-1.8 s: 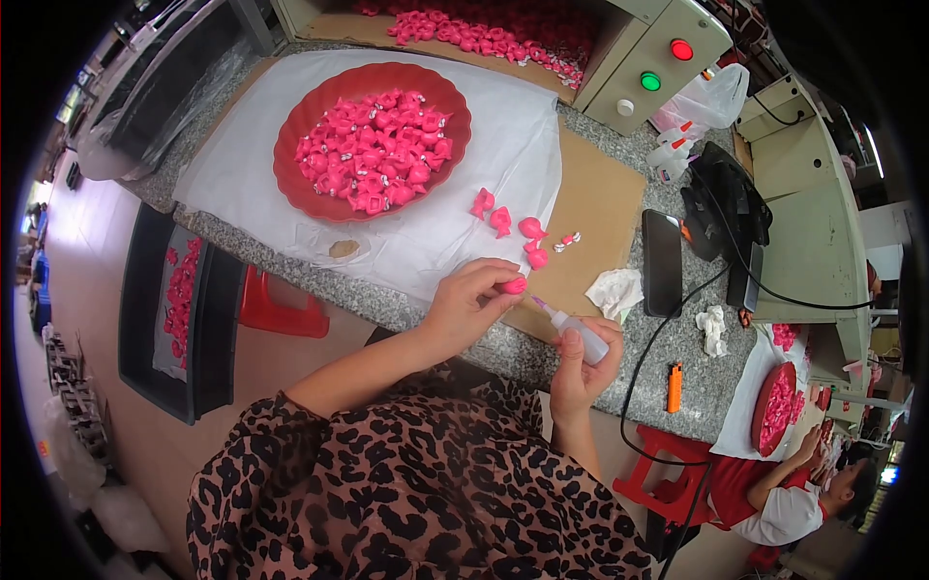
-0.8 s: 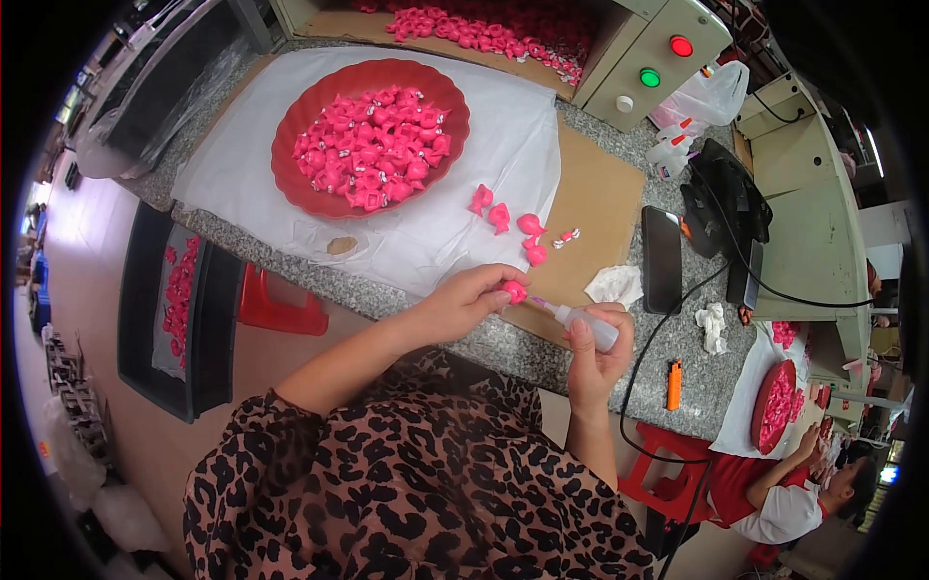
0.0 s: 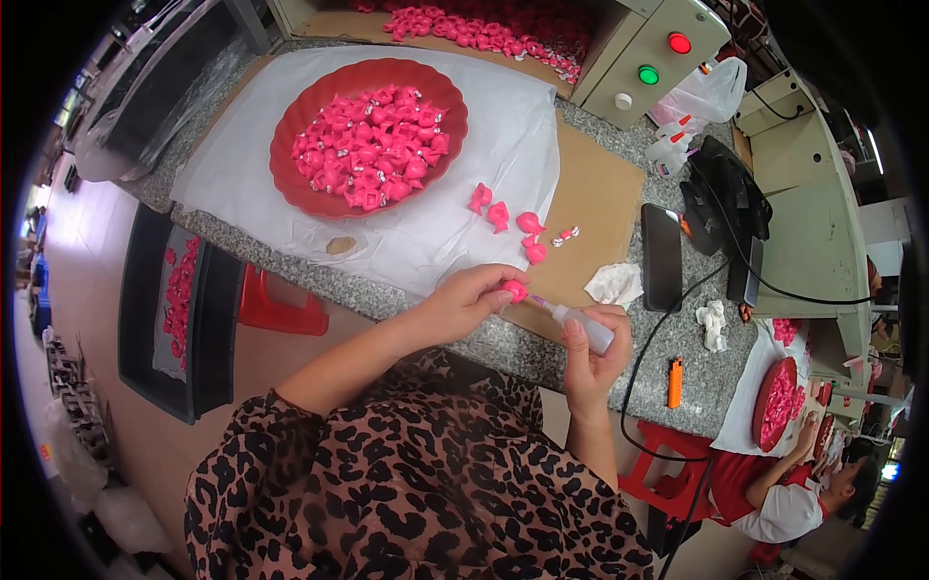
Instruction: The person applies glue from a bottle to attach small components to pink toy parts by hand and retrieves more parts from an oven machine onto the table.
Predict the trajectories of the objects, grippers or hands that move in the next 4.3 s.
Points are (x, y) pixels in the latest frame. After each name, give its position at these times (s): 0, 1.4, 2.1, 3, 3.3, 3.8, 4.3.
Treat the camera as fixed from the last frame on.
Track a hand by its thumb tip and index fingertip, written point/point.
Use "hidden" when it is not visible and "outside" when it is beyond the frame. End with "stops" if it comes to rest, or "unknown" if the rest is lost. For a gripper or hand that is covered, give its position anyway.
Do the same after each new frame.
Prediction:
small translucent glue bottle: (584, 328) (581, 334) (581, 334) (582, 335) (577, 338) (564, 345) (565, 347)
left hand: (515, 300)/(528, 285) (512, 298)/(524, 285) (511, 300)/(523, 284) (509, 300)/(522, 285) (510, 302)/(516, 283) (512, 303)/(501, 288) (511, 303)/(498, 291)
right hand: (574, 325)/(589, 320) (573, 330)/(587, 324) (574, 332)/(586, 325) (573, 331)/(587, 326) (569, 333)/(582, 329) (548, 341)/(569, 336) (556, 342)/(569, 339)

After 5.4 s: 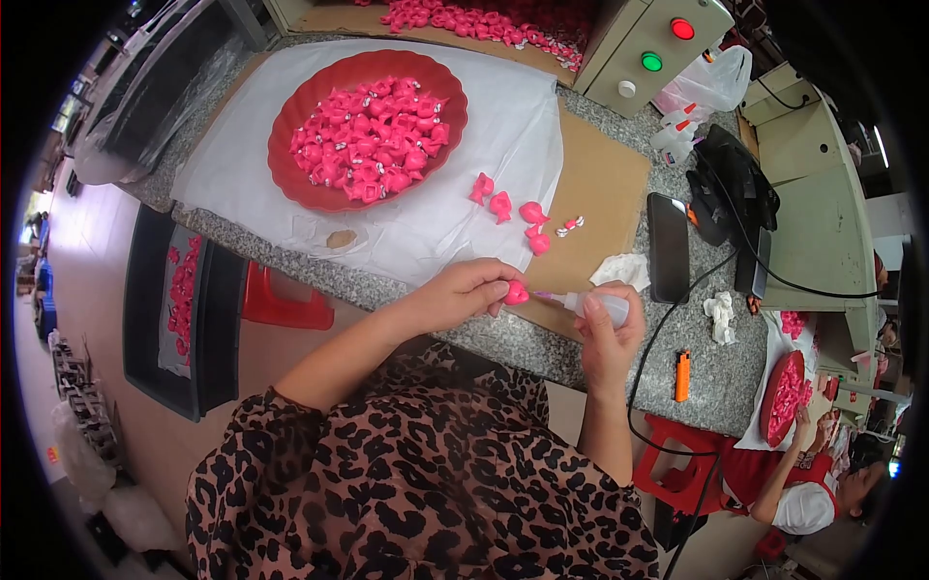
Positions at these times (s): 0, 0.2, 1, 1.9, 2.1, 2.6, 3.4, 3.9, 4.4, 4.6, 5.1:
small translucent glue bottle: (598, 306) (598, 306) (608, 299) (598, 299) (595, 307) (603, 249) (604, 279) (578, 313) (558, 328) (557, 327) (549, 328)
tiny white and pink toy component: (560, 232) (560, 232) (560, 232) (560, 232) (560, 232) (560, 232) (564, 262) (541, 290) (532, 292) (529, 288) (534, 298)
left hand: (508, 290)/(526, 290) (509, 290)/(526, 290) (505, 287)/(526, 290) (506, 293)/(519, 283) (514, 304)/(514, 288) (515, 282)/(516, 286) (524, 291)/(533, 279) (525, 297)/(532, 281) stops
right hand: (591, 301)/(598, 299) (591, 301)/(598, 299) (622, 298)/(611, 292) (611, 297)/(599, 284) (604, 313)/(594, 288) (578, 246)/(581, 240) (571, 270)/(573, 269) (549, 299)/(548, 292) (536, 314)/(538, 297) (538, 308)/(536, 295) (548, 301)/(535, 302)

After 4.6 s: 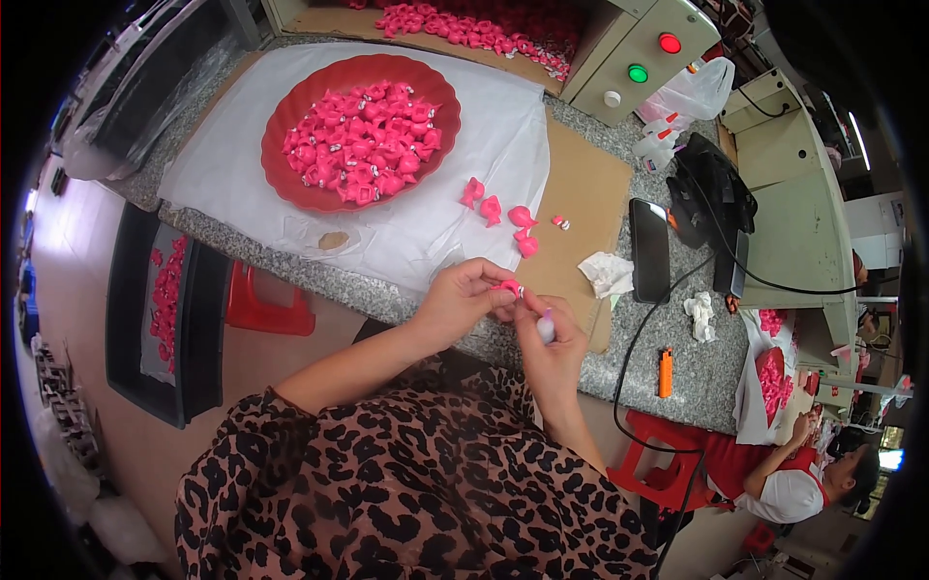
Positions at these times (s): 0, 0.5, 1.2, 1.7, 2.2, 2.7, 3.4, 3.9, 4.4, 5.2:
small translucent glue bottle: (546, 328) (538, 329) (533, 332) (533, 331) (537, 341) (538, 341) (571, 321) (593, 302) (575, 325) (568, 328)
pink toy part: (508, 289) (513, 295) (509, 299) (510, 299) (514, 295) (482, 255) hidden hidden hidden hidden
pink toy part: (527, 245) (527, 245) (527, 245) (527, 245) (527, 245) (527, 245) (515, 256) (507, 263) (506, 272) (506, 273)
left hand: (512, 299)/(516, 287) (516, 305)/(531, 294) (521, 307)/(527, 316) (523, 306)/(528, 318) (512, 300)/(521, 306) (480, 263)/(489, 265) (516, 260)/(532, 244) (509, 276)/(513, 266) (510, 288)/(509, 274) (509, 289)/(507, 275)
right hand: (527, 310)/(525, 297) (537, 303)/(524, 304) (531, 305)/(513, 310) (533, 305)/(514, 309) (545, 302)/(526, 315) (546, 308)/(526, 314) (595, 308)/(576, 290) (609, 303)/(602, 292) (574, 324)/(581, 315) (556, 326)/(572, 319)

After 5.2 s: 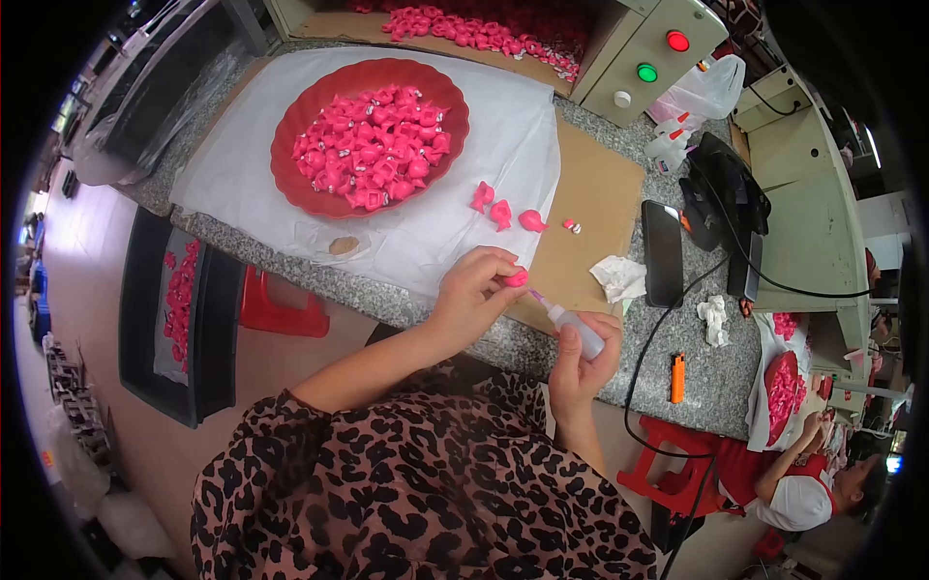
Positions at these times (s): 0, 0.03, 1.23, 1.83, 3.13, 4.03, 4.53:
small translucent glue bottle: (578, 332) (578, 332) (582, 328) (597, 323) (596, 304) (594, 316) (590, 321)
left hand: (519, 292)/(517, 278) (520, 293)/(517, 279) (517, 292)/(516, 279) (517, 286)/(521, 274) (513, 295)/(530, 293) (515, 296)/(526, 285) (514, 295)/(521, 281)
right hand: (566, 330)/(582, 323) (566, 330)/(583, 323) (575, 325)/(588, 319) (598, 318)/(601, 312) (593, 299)/(597, 296) (588, 310)/(594, 307) (585, 315)/(591, 313)

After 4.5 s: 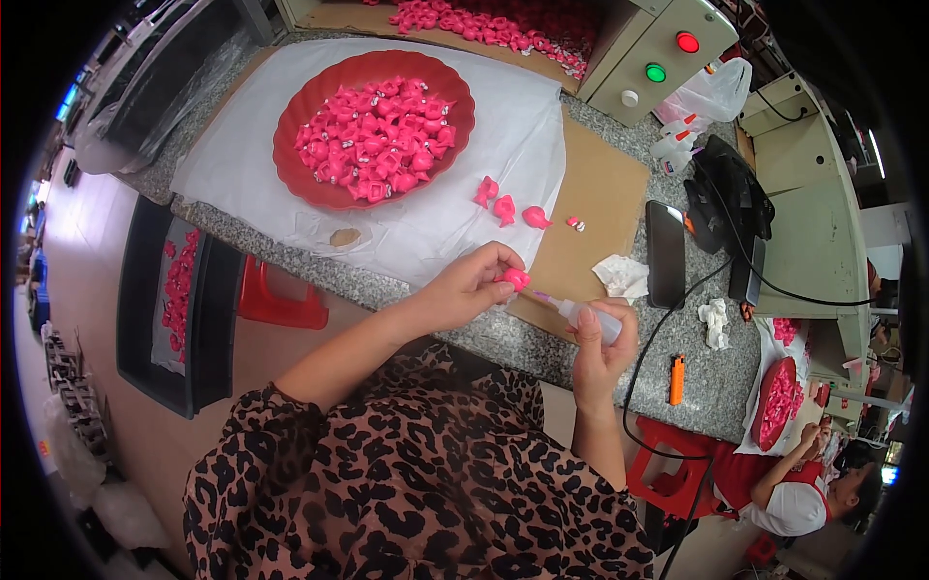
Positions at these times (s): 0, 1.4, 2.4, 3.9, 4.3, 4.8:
small translucent glue bottle: (592, 320) (614, 236) (564, 309) hidden (544, 326) (559, 323)
pink toy part: (515, 278) (519, 272) (520, 280) (529, 291) (529, 289) (497, 270)
tiny white and pink toy component: (579, 225) (581, 229) (533, 285) (536, 290) (537, 288) (508, 275)
left hand: (516, 292)/(524, 278) (517, 280)/(517, 276) (523, 283)/(531, 272) (541, 302)/(547, 306) (538, 295)/(546, 298) (486, 258)/(511, 286)
right hand: (587, 313)/(593, 312) (592, 241)/(597, 240) (540, 295)/(538, 289) unknown

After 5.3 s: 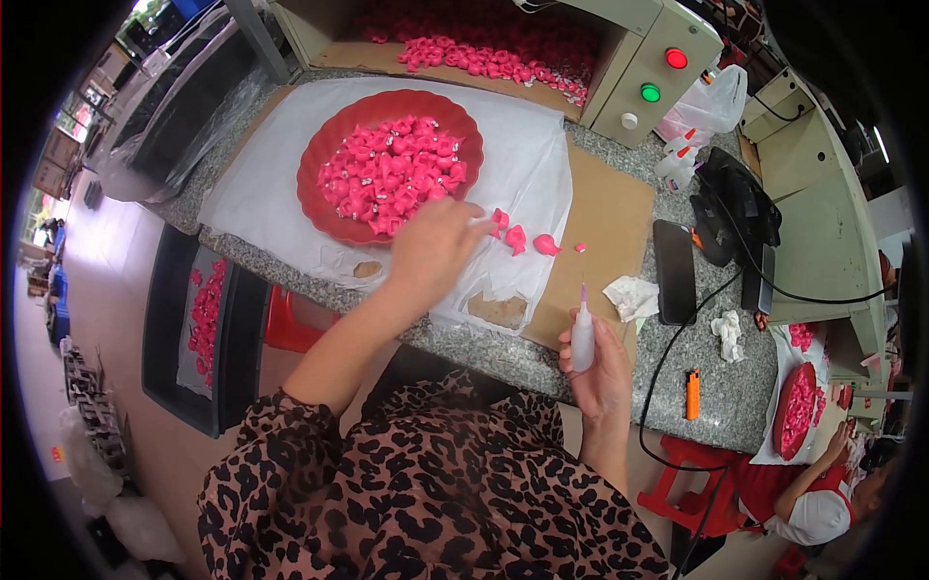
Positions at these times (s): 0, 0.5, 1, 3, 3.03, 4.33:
small translucent glue bottle: (582, 339) (590, 340) (567, 334) (588, 351) (588, 351) (617, 332)
pink toy part: (515, 239) (521, 248) (540, 318) (524, 300) stops
left hand: (486, 232)/(466, 209) (527, 264)/(516, 256) (541, 336)/(549, 324) (527, 312)/(530, 299) (527, 312)/(530, 299) (526, 309)/(542, 305)
right hand: (600, 326)/(579, 318) (607, 327)/(592, 322) (591, 329)/(574, 319) (572, 347)/(593, 337) (572, 347)/(593, 337) (617, 327)/(621, 320)

